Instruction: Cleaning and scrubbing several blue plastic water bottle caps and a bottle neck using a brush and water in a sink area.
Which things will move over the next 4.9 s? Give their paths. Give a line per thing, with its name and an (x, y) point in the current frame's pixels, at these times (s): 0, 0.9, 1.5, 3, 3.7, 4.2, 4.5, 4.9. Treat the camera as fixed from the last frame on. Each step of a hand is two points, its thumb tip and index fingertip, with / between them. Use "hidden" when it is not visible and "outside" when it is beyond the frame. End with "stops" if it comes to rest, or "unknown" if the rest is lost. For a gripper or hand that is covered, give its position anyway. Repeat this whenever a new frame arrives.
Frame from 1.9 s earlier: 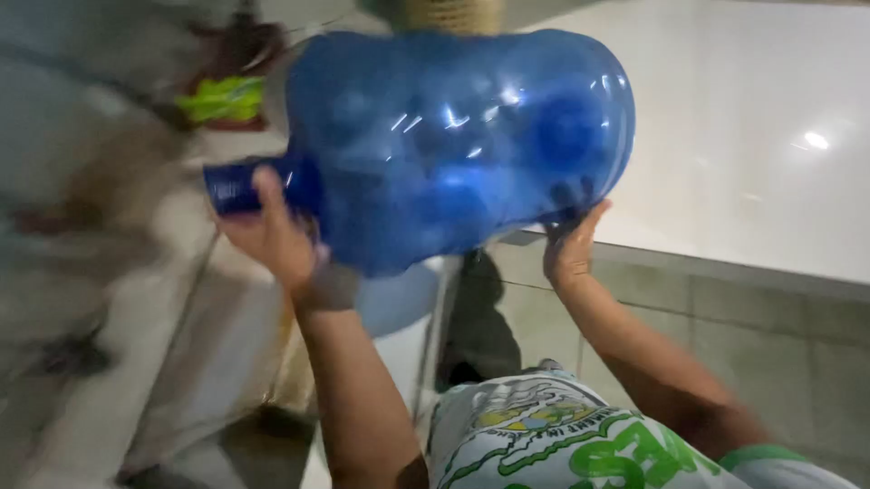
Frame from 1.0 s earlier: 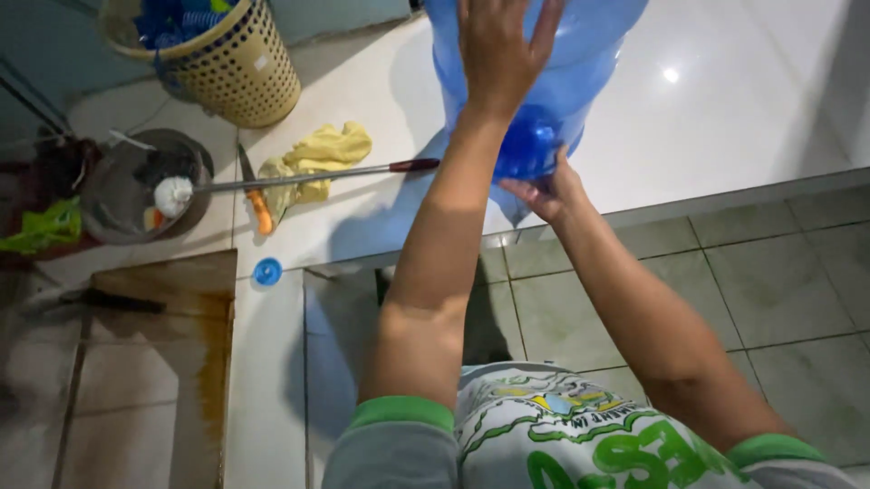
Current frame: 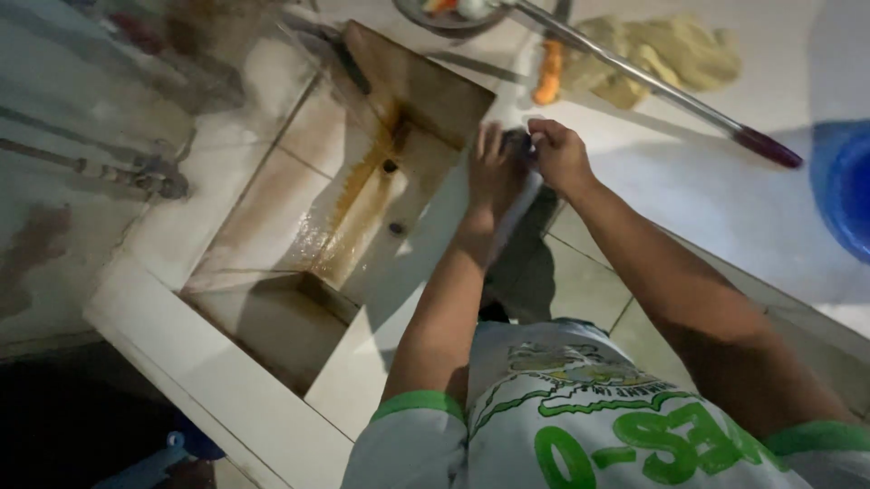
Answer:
blue bottle cap: (518, 143) (366, 134) (359, 147) (345, 160) (348, 170) (363, 172) (350, 178) (387, 118)
orange scrub brush: (438, 7) outside outside (364, 162) (379, 157) (340, 147) (374, 172) (393, 27)
left hand: (522, 153)/(516, 129) (340, 129)/(358, 118) (339, 142)/(350, 127) (325, 161)/(345, 136) (317, 185)/(334, 148) (323, 170)/(345, 157) (314, 175)/(336, 167) (345, 102)/(368, 106)
right hand: (536, 135)/(531, 127) (452, 18)/(452, 2) outside (386, 154)/(378, 149) (401, 155)/(391, 155) (368, 148)/(356, 146) (397, 166)/(386, 163) (426, 42)/(441, 39)

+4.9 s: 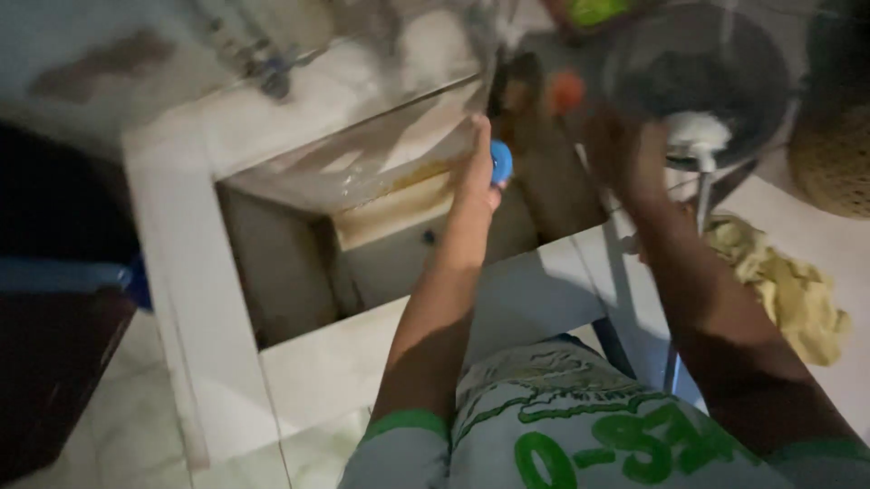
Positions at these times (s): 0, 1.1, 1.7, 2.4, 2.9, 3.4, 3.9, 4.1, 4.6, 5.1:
blue bottle cap: (499, 162) (470, 160) (426, 162) (439, 176) (426, 162) (429, 159) (450, 168) (434, 163) (422, 164) (409, 175)
orange scrub brush: (567, 94) (487, 180) (455, 169) (461, 190) (481, 200) (447, 180) (438, 140) (451, 196) (458, 187) (405, 160)
left hand: (474, 122)/(489, 135) (440, 147)/(484, 142) (396, 148)/(439, 131) (422, 148)/(438, 156) (397, 138)/(420, 149) (394, 133)/(426, 146) (405, 122)/(431, 132) (402, 128)/(426, 141) (393, 126)/(403, 131) (370, 151)/(403, 160)
right hand: (586, 131)/(600, 137) (505, 193)/(501, 177) (490, 198)/(493, 198) (495, 207)/(496, 197) (497, 224)/(491, 203) (478, 210)/(482, 197) (470, 182)/(468, 171) (475, 210)/(471, 195) (480, 213)/(473, 200) (417, 195)/(416, 183)

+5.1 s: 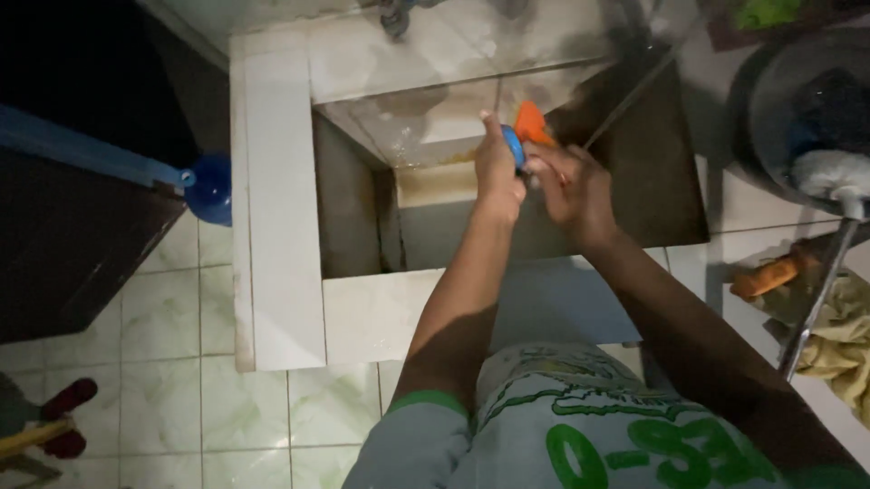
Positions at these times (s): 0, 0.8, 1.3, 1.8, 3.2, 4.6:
blue bottle cap: (513, 145) (521, 153) (517, 145) (512, 137) (537, 139) (531, 153)
orange scrub brush: (534, 126) (532, 117) (530, 142) (536, 166) (550, 109) (544, 121)
left hand: (482, 110)/(509, 128) (497, 103)/(517, 109) (492, 100)/(520, 109) (479, 97)/(513, 125) (510, 108)/(521, 120) (492, 94)/(510, 117)
right hand: (535, 166)/(537, 153) (557, 165)/(557, 149) (556, 169)/(554, 147) (561, 188)/(560, 167) (543, 155)/(548, 138) (558, 167)/(550, 150)

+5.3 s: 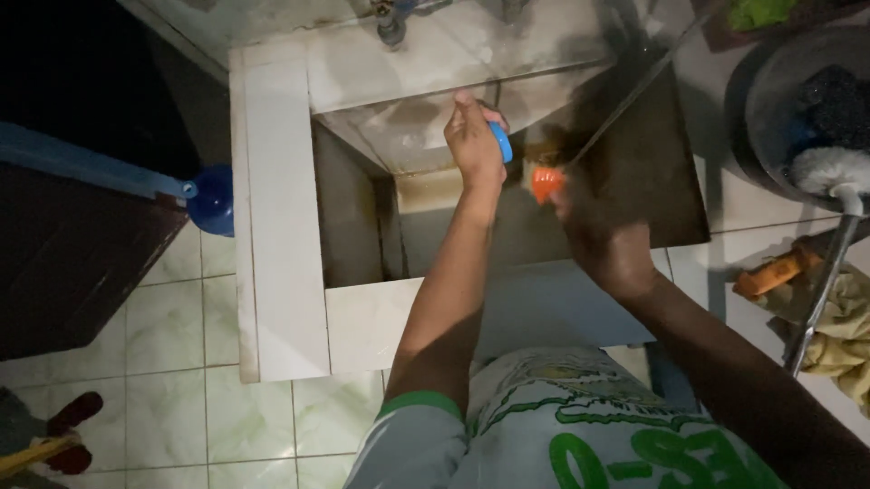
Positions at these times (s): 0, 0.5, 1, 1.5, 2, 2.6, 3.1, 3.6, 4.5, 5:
blue bottle cap: (500, 141) (529, 141) (531, 141) (528, 132) (541, 123) (531, 124) (530, 126) (562, 133) (794, 122) (648, 111)
orange scrub brush: (549, 185) (705, 111) (769, 96) (575, 166) (577, 177) (581, 150) (576, 138) (605, 133) (775, 138) (775, 138)
left hand: (461, 97)/(488, 120) (492, 92)/(517, 118) (481, 103)/(518, 123) (487, 96)/(518, 105) (495, 91)/(544, 93) (451, 113)/(522, 100) (486, 110)/(524, 114) (523, 102)/(571, 104) (839, 104)/(788, 116) (642, 83)/(643, 87)
right hand: (559, 210)/(555, 191) (741, 161)/(746, 151) (745, 141)/(760, 142) (597, 184)/(599, 166) (601, 194)/(608, 176) (596, 182)/(600, 164) (592, 180)/(601, 165) (620, 165)/(629, 155) outside outside

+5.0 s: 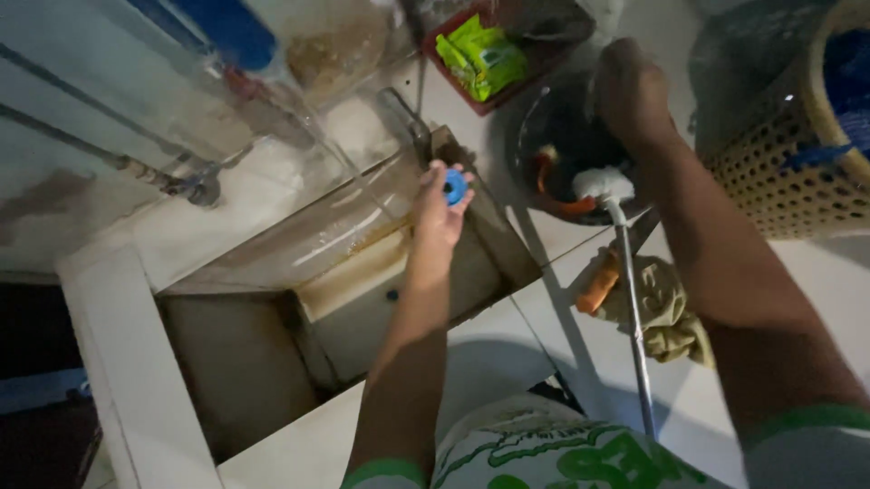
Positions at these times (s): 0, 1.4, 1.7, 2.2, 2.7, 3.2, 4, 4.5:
blue bottle cap: (453, 186) (351, 276) (341, 259) (348, 263) (350, 268) (351, 269) (342, 271) (375, 289)
white and green toothbrush: (602, 38) (360, 283) (326, 316) (330, 311) (351, 291) (371, 281) (358, 314) (370, 285)
left hand: (435, 168)/(441, 168) (322, 252)/(361, 257) (305, 254)/(343, 248) (320, 247)/(355, 244) (318, 243)/(367, 255) (317, 249)/(371, 262) (301, 254)/(355, 256) (341, 251)/(378, 271)
right hand: (597, 76)/(601, 80) (421, 290)/(423, 283) (382, 309)/(392, 315) (386, 299)/(394, 296) (406, 276)/(406, 263) (436, 278)/(447, 267) (408, 305)/(409, 304) (441, 272)/(423, 248)

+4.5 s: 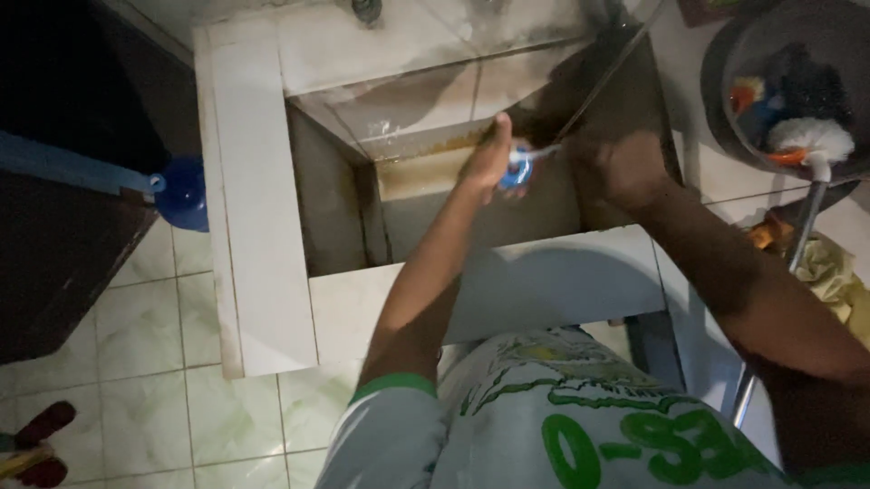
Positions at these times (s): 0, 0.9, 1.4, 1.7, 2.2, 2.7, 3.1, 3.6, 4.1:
blue bottle cap: (517, 168) (537, 134) (516, 119) (528, 134) (566, 126) (596, 97) (598, 101) (600, 106) (572, 111)
white and green toothbrush: (546, 151) (559, 149) (543, 158) (560, 146) (661, 95) (824, 94) stops
left hand: (504, 115)/(524, 153) (530, 108)/(543, 127) (492, 93)/(522, 100) (502, 96)/(536, 111) (569, 84)/(577, 109) (587, 80)/(592, 86) (551, 101)/(552, 70) (566, 116)/(576, 106) (582, 110)/(567, 91)
right hand: (591, 174)/(581, 145) (573, 180)/(576, 175) (543, 173)/(546, 186) (574, 164)/(580, 160) (701, 136)/(713, 135) (625, 97)/(635, 82) (554, 78)/(549, 95) (575, 108)/(601, 80) (581, 98)/(576, 103)

